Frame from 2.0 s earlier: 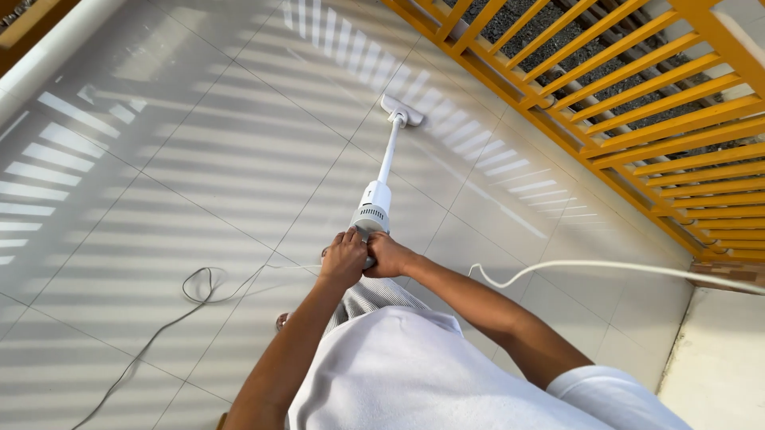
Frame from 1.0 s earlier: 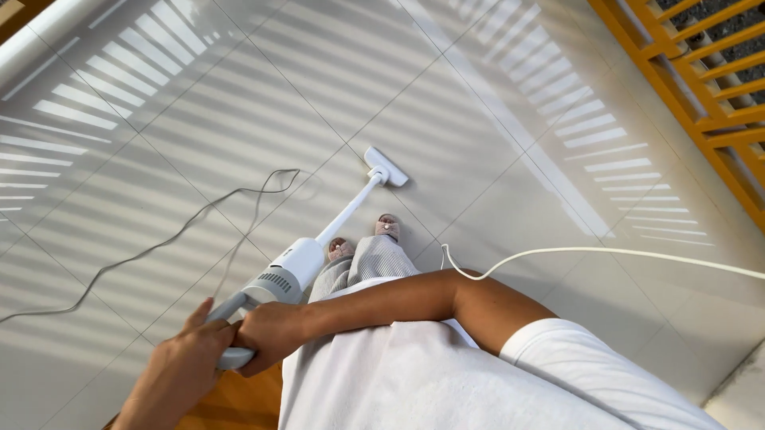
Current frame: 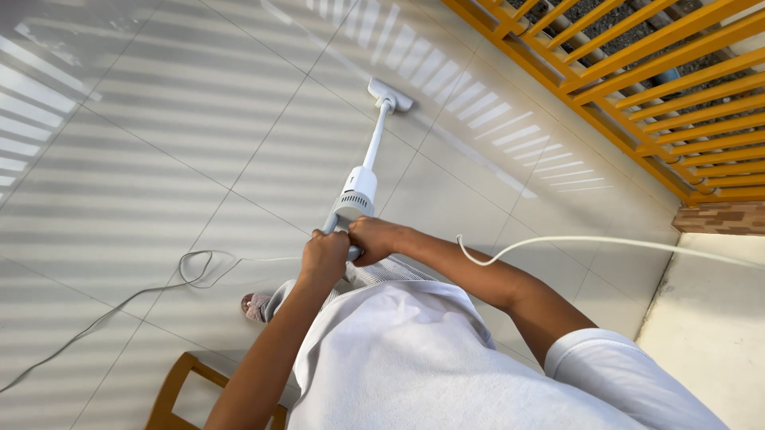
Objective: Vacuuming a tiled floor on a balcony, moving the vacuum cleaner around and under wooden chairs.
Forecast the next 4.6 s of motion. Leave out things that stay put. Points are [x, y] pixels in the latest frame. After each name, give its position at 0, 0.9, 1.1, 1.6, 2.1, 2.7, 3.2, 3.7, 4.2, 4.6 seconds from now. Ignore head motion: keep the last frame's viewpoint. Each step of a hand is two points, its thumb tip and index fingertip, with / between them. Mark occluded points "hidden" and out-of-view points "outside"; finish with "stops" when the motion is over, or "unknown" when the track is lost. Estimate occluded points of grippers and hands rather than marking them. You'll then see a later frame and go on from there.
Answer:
white stick vacuum cleaner: [360, 185] [334, 301] [312, 362] [328, 373] [429, 263] [459, 233] [407, 369] outside [439, 354] [501, 258]
left hand: [332, 257]/[338, 251] [283, 401]/[288, 392] outside outside [405, 330]/[409, 311] [436, 303]/[440, 288] outside outside outside/[406, 423] [480, 330]/[473, 316]
right hand: [354, 262]/[360, 250] [317, 407]/[324, 388] outside outside [425, 342]/[425, 329] [454, 302]/[454, 289] outside outside outside/[432, 425] [498, 327]/[495, 317]

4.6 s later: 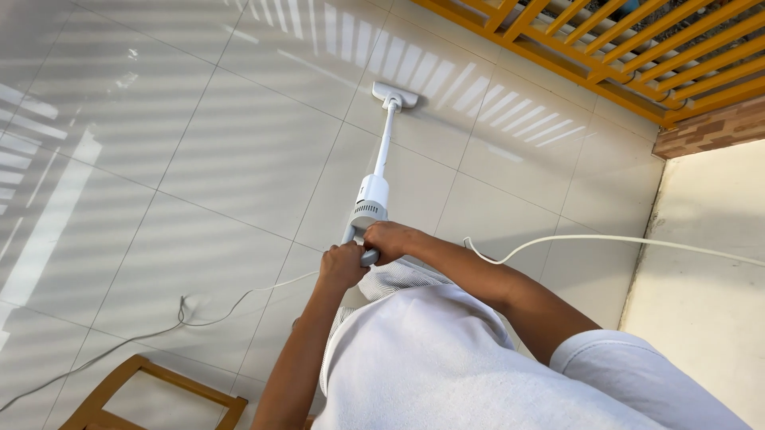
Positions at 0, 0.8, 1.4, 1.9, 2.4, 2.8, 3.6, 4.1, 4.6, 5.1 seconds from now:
white stick vacuum cleaner: [373, 192] [376, 197] [408, 205] [342, 401] outside [365, 361] [339, 367] outside [269, 385] [386, 237]
left hand: [365, 272]/[359, 260] [348, 290]/[349, 285] [387, 286]/[391, 275] outside outside outside/[330, 405] outside outside outside [358, 289]/[352, 277]
right hand: [376, 264]/[373, 254] [377, 278]/[374, 274] [410, 281]/[407, 274] outside outside outside outside outside outside [381, 317]/[379, 307]

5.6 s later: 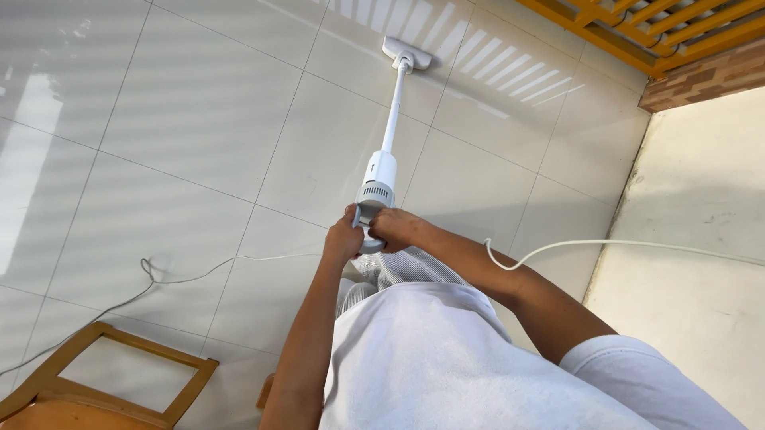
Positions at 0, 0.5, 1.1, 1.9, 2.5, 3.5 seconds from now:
white stick vacuum cleaner: [380, 171] [321, 342] [398, 299] [486, 224] [403, 322] [528, 291]
left hand: [357, 225]/[353, 207] outside/[276, 388] [357, 367]/[356, 337] [464, 274]/[456, 252] [353, 385]/[359, 348] [515, 332]/[503, 307]
right hand: [383, 248]/[383, 241] outside [375, 391]/[374, 381] [453, 297]/[455, 288] [344, 415]/[341, 399] [483, 361]/[481, 350]

